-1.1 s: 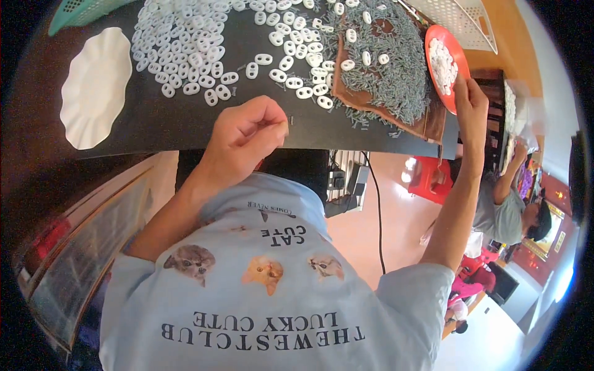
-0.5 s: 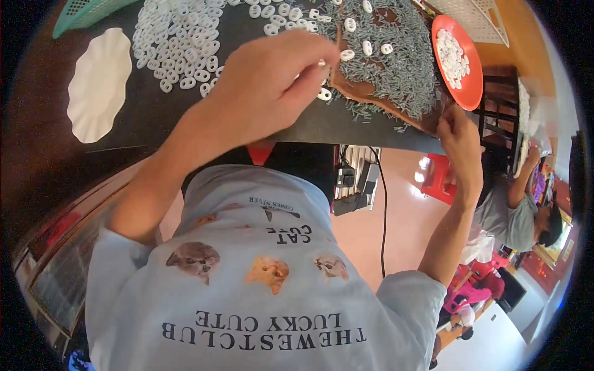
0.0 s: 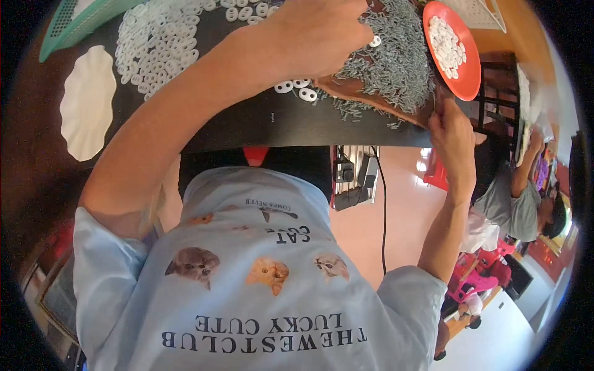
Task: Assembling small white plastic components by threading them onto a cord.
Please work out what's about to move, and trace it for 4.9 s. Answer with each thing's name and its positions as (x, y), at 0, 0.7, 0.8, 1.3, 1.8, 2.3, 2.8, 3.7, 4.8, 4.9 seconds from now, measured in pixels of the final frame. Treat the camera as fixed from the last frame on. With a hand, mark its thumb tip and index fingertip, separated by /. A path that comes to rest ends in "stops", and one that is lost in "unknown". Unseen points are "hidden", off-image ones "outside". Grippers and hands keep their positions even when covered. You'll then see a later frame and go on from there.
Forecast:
thin needle-like pick: (434, 103) (424, 88) (415, 75) (379, 49) (369, 50) (364, 46) (352, 48) (348, 46) (397, 70) (400, 72)
white oval two-hole plastic piece: (353, 35) (358, 27) (354, 24) (348, 28) (353, 37) (345, 40) (343, 34) (329, 40) (227, 30) (221, 30)
left hand: (352, 44)/(349, 41) (357, 30)/(349, 29) (355, 26)/(348, 28) (339, 18)/(343, 31) (347, 25)/(349, 45) (346, 33)/(343, 53) (341, 27)/(336, 52) (334, 25)/(319, 57) (332, 29)/(327, 28) (360, 33)/(356, 32)
right hand: (440, 113)/(445, 110) (438, 103)/(439, 98) (428, 88)/(429, 86) (394, 61)/(396, 62) (385, 65)/(390, 64) (381, 58)/(387, 58) (370, 63)/(375, 60) (370, 56)/(374, 53) (410, 80)/(414, 83) (410, 81)/(415, 83)

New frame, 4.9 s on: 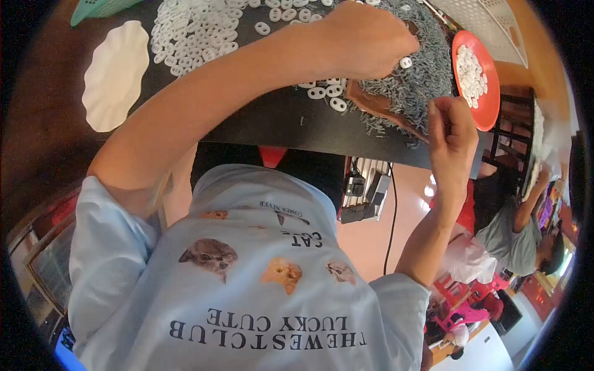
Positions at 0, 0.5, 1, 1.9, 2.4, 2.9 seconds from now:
thin needle-like pick: (426, 96) (433, 97) (419, 76) (405, 71) (409, 80) (412, 87)
white oval two-hole plastic piece: (406, 62) (403, 60) (401, 57) (388, 62) hidden hidden
left hand: (394, 55)/(391, 52) (414, 61)/(413, 54) (410, 53)/(403, 64) (399, 54)/(397, 66) (300, 9)/(293, 13) (381, 42)/(362, 38)
right hand: (434, 107)/(438, 109) (439, 107)/(442, 111) (436, 88)/(436, 89) (420, 77)/(425, 77) (425, 89)/(428, 91) (426, 95)/(429, 99)

